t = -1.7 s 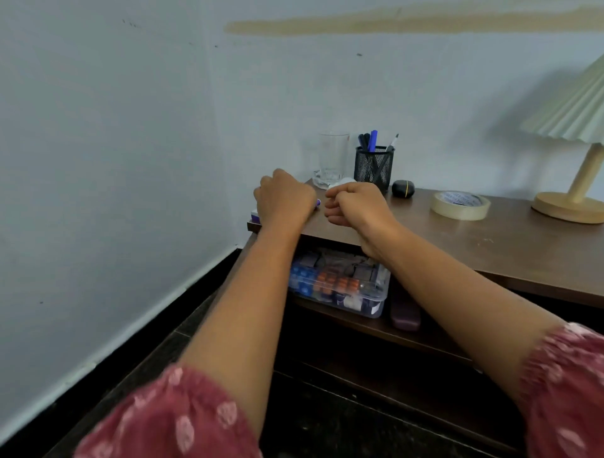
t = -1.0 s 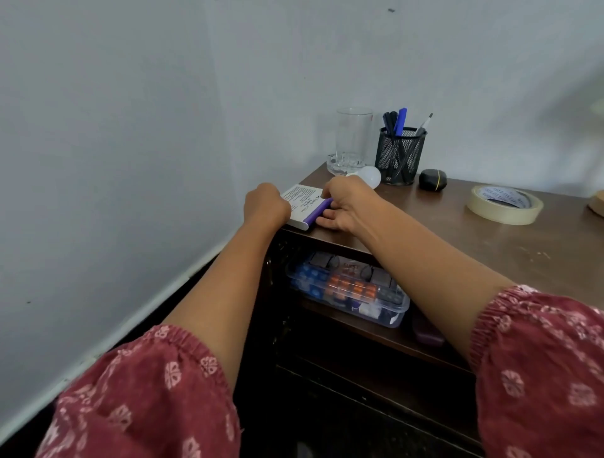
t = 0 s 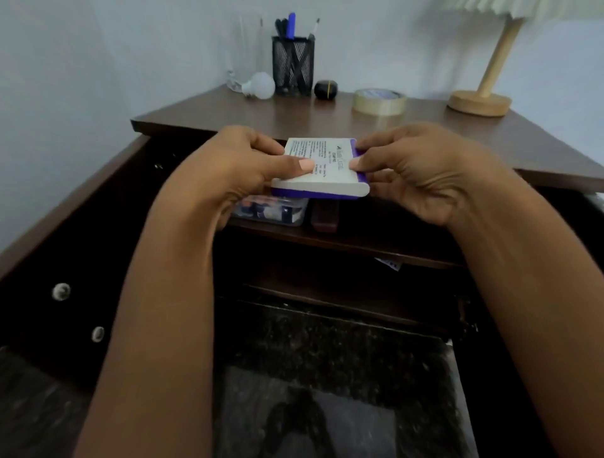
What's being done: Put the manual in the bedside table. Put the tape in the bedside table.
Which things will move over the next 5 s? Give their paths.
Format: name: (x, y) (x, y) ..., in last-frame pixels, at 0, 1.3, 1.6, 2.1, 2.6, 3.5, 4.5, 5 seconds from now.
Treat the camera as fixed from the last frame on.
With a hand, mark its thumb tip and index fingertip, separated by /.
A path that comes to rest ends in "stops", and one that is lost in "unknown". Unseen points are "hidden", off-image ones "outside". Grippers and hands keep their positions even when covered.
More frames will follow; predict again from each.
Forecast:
white and purple manual: (322, 166) (372, 213) (366, 213) (367, 212) stops
roll of beige tape: (379, 101) (379, 101) (379, 101) (379, 101) (379, 101) (379, 101) (390, 97) (406, 121)
left hand: (323, 164)/(298, 157) (368, 226)/(357, 208) (364, 226)/(351, 209) (364, 227)/(352, 192) (360, 206)/(354, 183) (377, 87)/(359, 64) (396, 114)/(367, 85) (418, 141)/(371, 88)
right hand: (348, 168)/(343, 158) (390, 223)/(382, 207) (385, 222)/(375, 208) (383, 213)/(383, 205) (370, 201)/(350, 201) (435, 79)/(419, 69) (416, 89)/(408, 86) (448, 113)/(441, 97)

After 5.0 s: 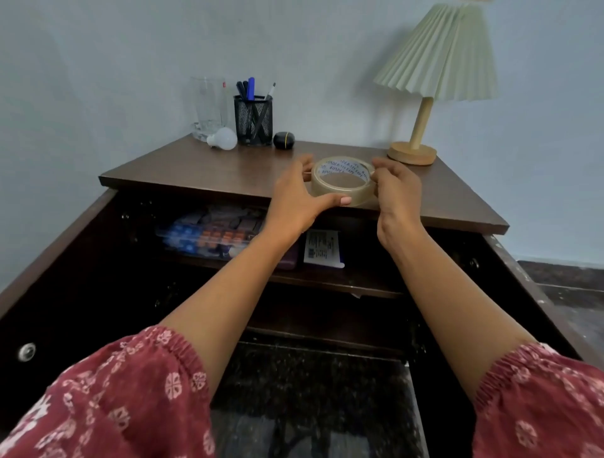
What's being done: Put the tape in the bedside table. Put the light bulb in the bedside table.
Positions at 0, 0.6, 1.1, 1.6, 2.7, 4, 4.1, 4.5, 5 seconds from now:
roll of beige tape: (343, 179) (361, 273) (371, 256) (368, 250) stops
small white light bulb: (223, 139) (223, 139) (223, 139) (223, 139) (223, 139) (228, 138) (227, 138) (233, 138) (295, 165)
left hand: (351, 197)/(313, 152) (367, 300)/(332, 246) (377, 270)/(349, 232) (373, 258)/(350, 232) (296, 246)/(303, 229) (226, 146)/(219, 124) (228, 145)/(219, 126) (241, 141)/(229, 127) (308, 175)/(297, 154)
right hand: (375, 172)/(370, 158) (395, 267)/(390, 257) (395, 258)/(394, 245) (387, 250)/(384, 239) (323, 262)/(306, 249) (239, 141)/(236, 133) (237, 143)/(235, 132) (246, 140)/(235, 126) (305, 156)/(305, 149)

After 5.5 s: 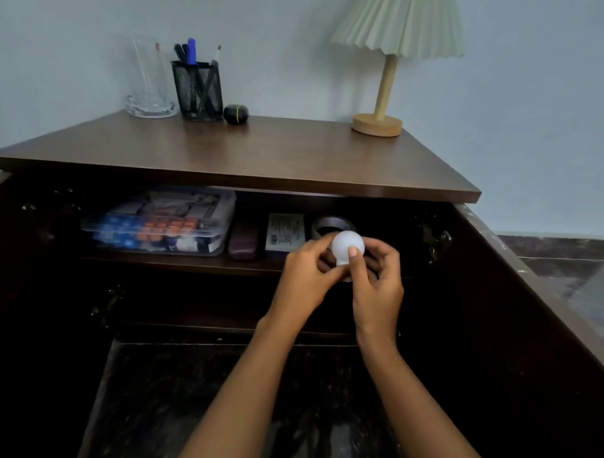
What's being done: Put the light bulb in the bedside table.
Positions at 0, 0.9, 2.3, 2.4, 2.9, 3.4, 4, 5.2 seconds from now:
small white light bulb: (346, 248) (368, 231) (388, 238) (387, 237) (375, 231) (370, 230) (375, 231) (367, 230)
left hand: (348, 263)/(343, 231) (370, 244)/(373, 243) (346, 269)/(352, 250) (354, 260)/(361, 243) (374, 246)/(378, 243) (371, 247)/(373, 235) (369, 250)/(372, 245) (361, 252)/(367, 242)
right hand: (353, 246)/(366, 234) (377, 235)/(382, 227) (375, 254)/(379, 237) (380, 252)/(385, 235) (379, 245)/(384, 234) (373, 245)/(378, 230) (372, 245)/(382, 233) (369, 246)/(382, 233)

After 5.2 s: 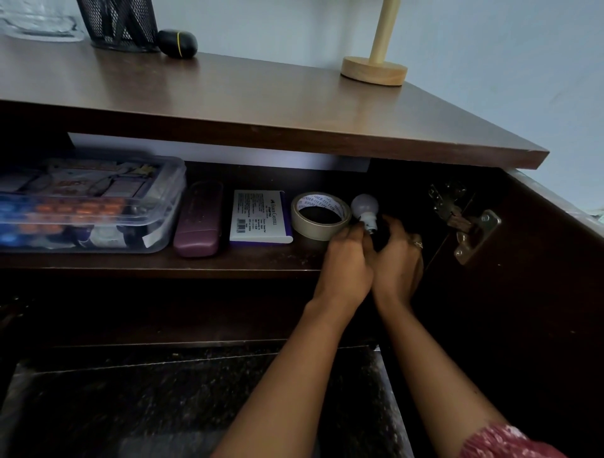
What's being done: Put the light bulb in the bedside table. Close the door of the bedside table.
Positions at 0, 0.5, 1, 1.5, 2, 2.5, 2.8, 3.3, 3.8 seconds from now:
brown cabinet door with metal handle: (538, 316) (538, 316) (538, 316) (538, 316) (462, 339) (421, 332) (394, 315) (358, 268) (353, 255)
left hand: (358, 239)/(365, 225) (351, 259)/(365, 228) (286, 280)/(306, 200) unknown
right hand: (367, 230)/(383, 214) (380, 247)/(389, 224) (408, 312)/(405, 263) outside outside outside/(564, 375) unknown

